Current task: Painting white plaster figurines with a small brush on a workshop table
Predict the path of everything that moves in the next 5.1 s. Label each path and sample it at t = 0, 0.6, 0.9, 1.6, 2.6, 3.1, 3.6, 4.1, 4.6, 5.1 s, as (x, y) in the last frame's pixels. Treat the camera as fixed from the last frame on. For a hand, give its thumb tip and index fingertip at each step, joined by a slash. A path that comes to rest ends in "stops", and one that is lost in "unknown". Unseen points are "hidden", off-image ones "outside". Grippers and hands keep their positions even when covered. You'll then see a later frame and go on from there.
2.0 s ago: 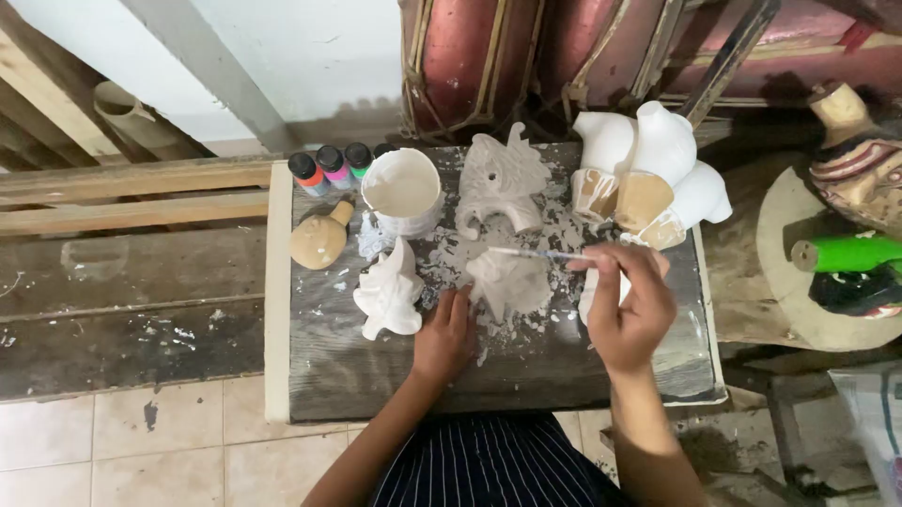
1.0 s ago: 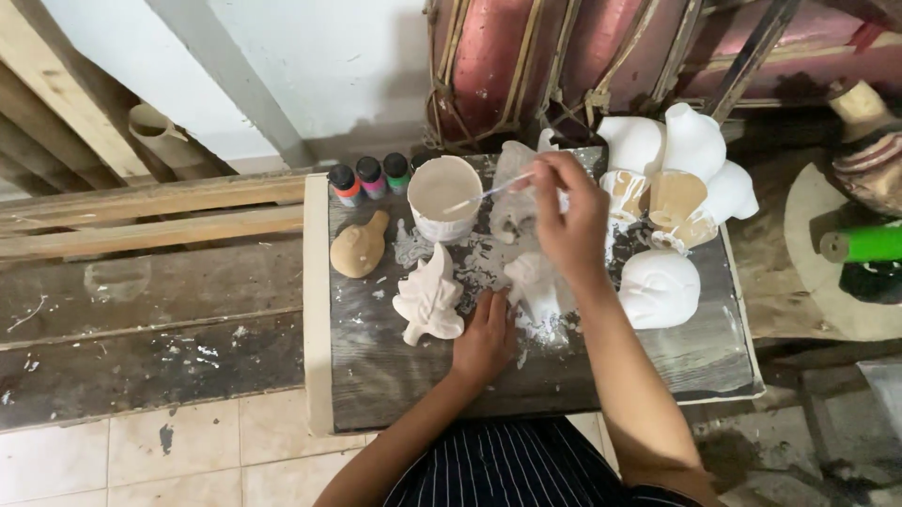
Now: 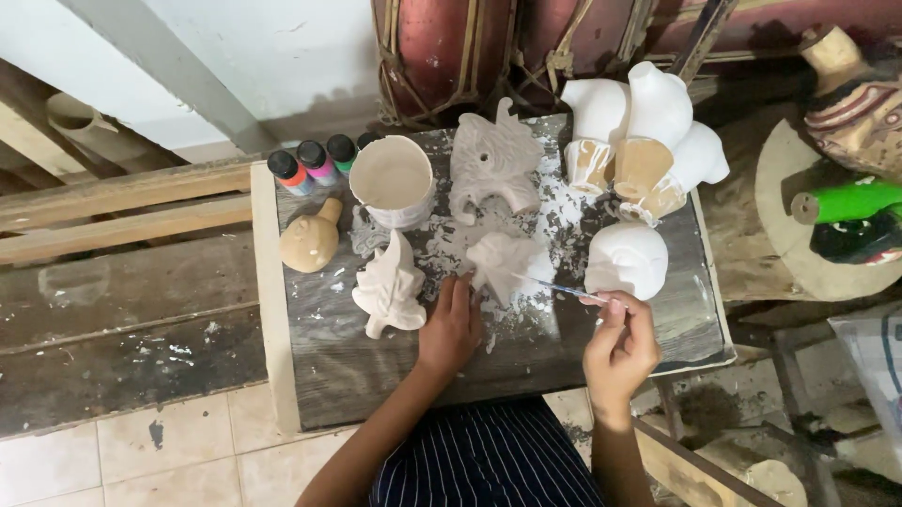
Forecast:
right hand: (618, 301)/(600, 297) (610, 293)/(592, 290) (620, 291)/(600, 288) (615, 295)/(599, 293) (601, 272)/(586, 275) (623, 277)/(609, 276) (620, 280)/(607, 278) (614, 279)/(599, 279) (601, 284)/(588, 282) (592, 281)/(580, 280)

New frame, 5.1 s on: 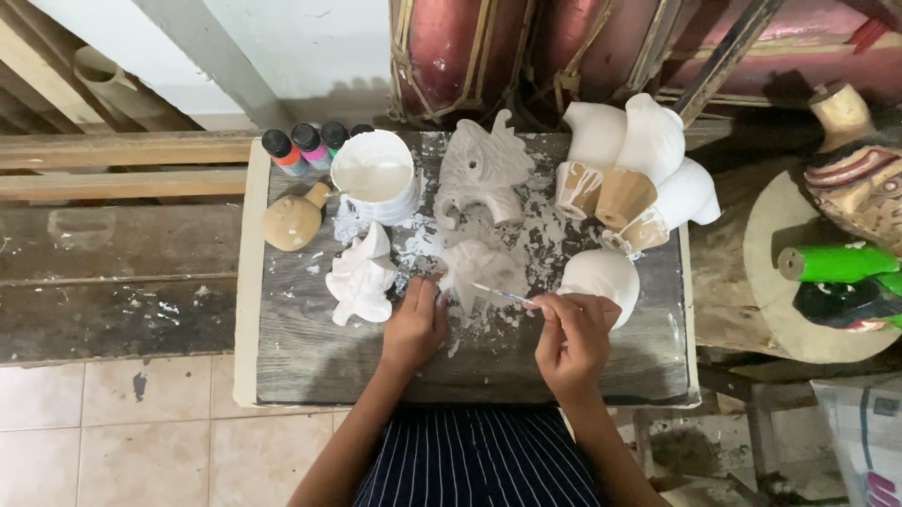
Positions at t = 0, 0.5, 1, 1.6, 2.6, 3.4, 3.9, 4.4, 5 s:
thin blue and white paintbrush: (507, 296) (514, 291) (511, 297) (500, 297) (577, 290) (654, 276) (597, 278) (577, 283) (574, 278)
white carved puppet head figurine with pointed crown: (478, 270) (478, 270) (478, 270) (478, 270) (474, 273) (476, 263) (483, 256) (475, 250) (476, 237)
left hand: (449, 295)/(443, 283) (447, 295)/(441, 286) (446, 295)/(441, 280) (446, 295)/(442, 281) (450, 297)/(440, 282) (459, 299)/(458, 296) (481, 298)/(480, 298) (475, 297)/(468, 295) (478, 286)/(468, 289)
right hand: (546, 301)/(534, 299) (552, 298)/(539, 294) (550, 308)/(538, 306) (537, 307)/(523, 302) (646, 307)/(634, 297) (730, 293)/(716, 289) (683, 297)/(664, 294) (664, 315)/(641, 307) (660, 314)/(635, 297)

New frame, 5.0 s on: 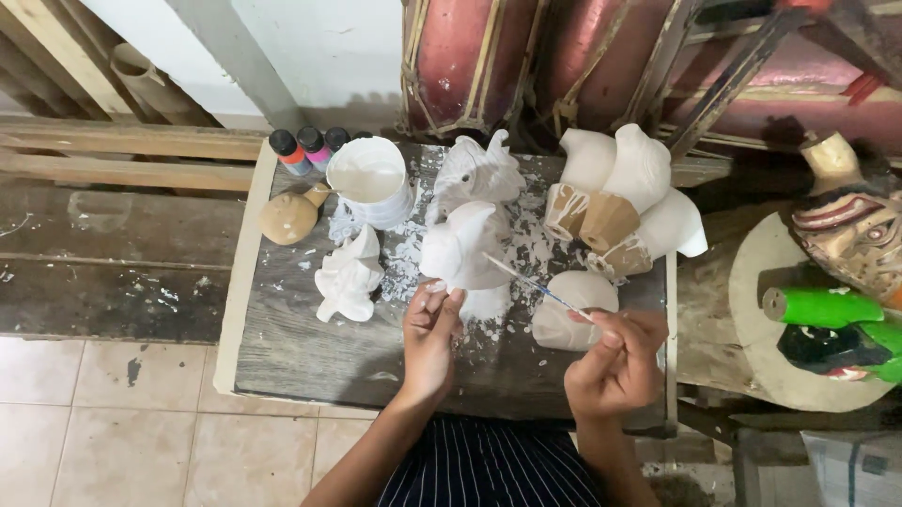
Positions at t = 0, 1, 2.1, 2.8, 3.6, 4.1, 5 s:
thin blue and white paintbrush: (541, 289) (397, 170) (397, 157) (515, 234) (528, 260) (534, 265) (532, 274)
white carved puppet head figurine with pointed crown: (459, 246) (450, 232) (440, 248) (432, 248) (449, 256) stops
left hand: (456, 294)/(447, 296) (454, 270)/(448, 269) (431, 282)/(425, 287) (420, 286)/(407, 295) (434, 303)/(426, 302) (436, 303)/(425, 314) (435, 303)/(428, 305)
right hand: (619, 330)/(599, 312) (437, 168)/(425, 161) (444, 140)/(430, 143) (597, 235)/(570, 238) (612, 270)/(597, 263) (618, 274)/(601, 268) (621, 287)/(606, 282)

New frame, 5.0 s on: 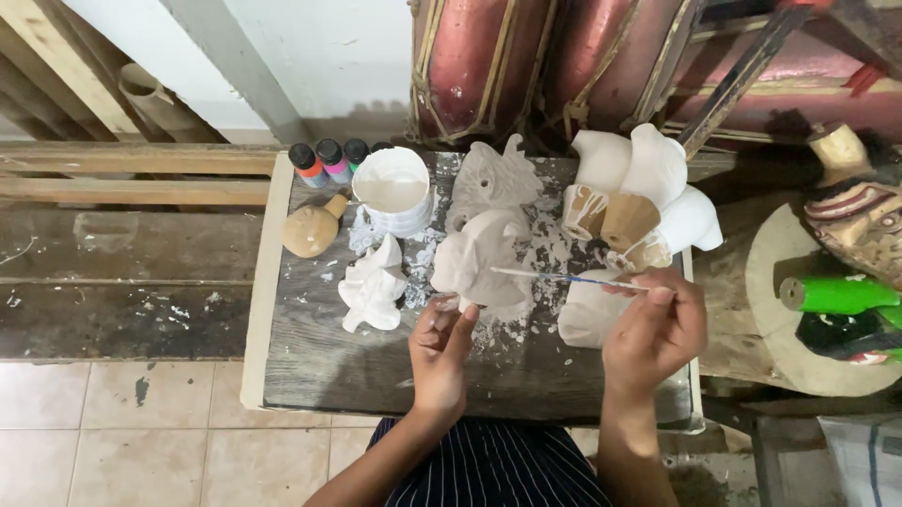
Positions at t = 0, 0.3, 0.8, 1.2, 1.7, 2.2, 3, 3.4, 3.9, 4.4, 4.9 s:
thin blue and white paintbrush: (569, 277) (572, 279) (577, 270) (571, 272) (575, 270) (588, 271) (573, 279) (585, 275) (584, 282) (598, 287) (620, 281)
left hand: (470, 309)/(463, 312) (471, 308)/(468, 318) (471, 309)/(463, 312) (473, 308)/(469, 314) (472, 307)/(470, 309) (470, 308)/(460, 319) (468, 309)/(458, 317) (466, 309)/(439, 337) (468, 310)/(455, 303) stops
right hand: (663, 287)/(645, 282) (661, 287)/(645, 287) (674, 286)/(656, 277) (664, 284)/(641, 280) (668, 279)/(650, 273) (683, 287)/(665, 281) (662, 288)/(639, 286) (675, 291)/(656, 285) (685, 294)/(665, 292) (706, 303)/(681, 299) (729, 300)/(704, 288)

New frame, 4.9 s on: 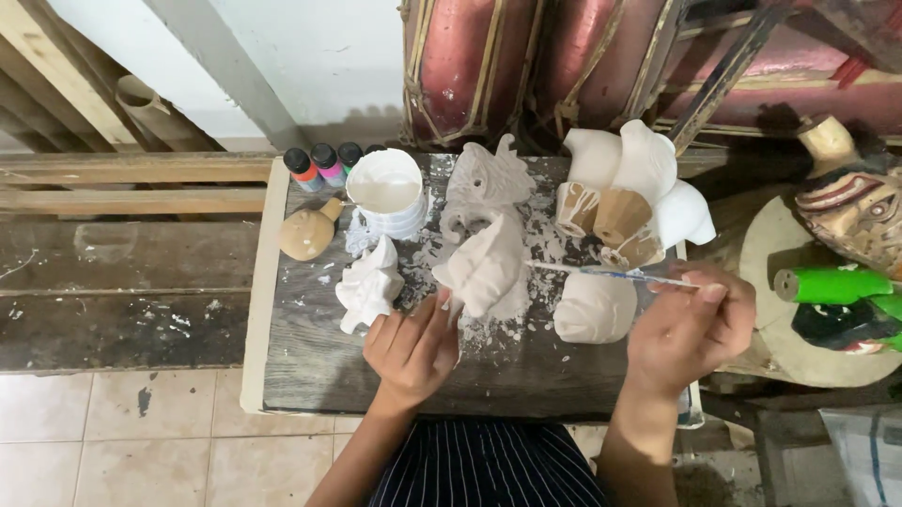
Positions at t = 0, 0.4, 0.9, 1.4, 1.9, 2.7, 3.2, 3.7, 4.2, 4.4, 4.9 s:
thin blue and white paintbrush: (613, 275) (601, 290) (619, 283) (588, 305) (622, 296) (650, 290) (624, 299) (607, 291) (602, 291) (602, 294) (622, 291)
white carved puppet head figurine with pointed crown: (482, 263) (481, 269) (488, 272) (487, 269) (486, 271) (480, 284) (470, 277) (452, 259) (454, 260) (455, 261) (474, 276)
left hand: (449, 312)/(445, 295) (447, 320)/(454, 304) (452, 316)/(456, 305) (450, 310)/(458, 298) (435, 305)/(449, 291) (443, 300)/(438, 309) (442, 295)/(444, 310) (434, 292)/(437, 319) (439, 288)/(454, 309) (437, 290)/(452, 311) (460, 303)/(473, 321)
right hand: (721, 290)/(696, 279) (698, 291)/(680, 291) (725, 300)/(708, 296) (697, 318)/(679, 311) (737, 319)/(713, 311) (731, 315)/(709, 316) (702, 325)/(686, 327) (683, 317)/(663, 318) (677, 314)/(658, 314) (686, 318)/(671, 317) (712, 309)/(697, 311)

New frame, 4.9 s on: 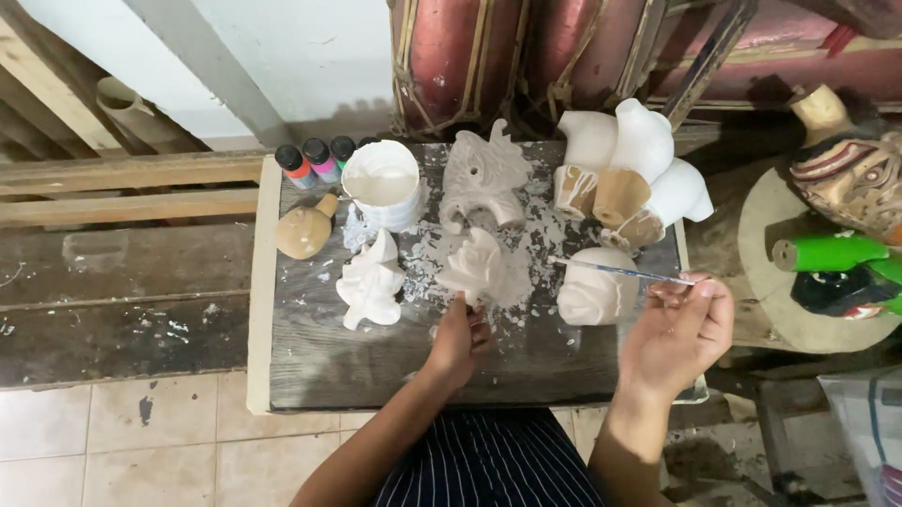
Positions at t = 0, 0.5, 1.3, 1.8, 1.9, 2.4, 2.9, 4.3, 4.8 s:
thin blue and white paintbrush: (622, 272) (633, 269) (611, 250) (433, 172) (407, 160) (381, 180) (394, 167) (560, 258) (579, 255)
left hand: (459, 293)/(473, 311) (447, 292)/(463, 302) (468, 300)/(470, 306) (474, 281)/(472, 287) (470, 283)/(467, 293) (467, 286)/(468, 289) (476, 290)/(469, 294) (471, 297)/(458, 310) (479, 303)/(468, 296)
right hand: (711, 285)/(696, 287) (719, 278)/(705, 282) (702, 250)/(690, 255) (472, 151)/(457, 155) (430, 140)/(422, 146) (372, 165)/(390, 184) (399, 148)/(400, 166) (646, 254)/(627, 254) (671, 254)/(649, 255)

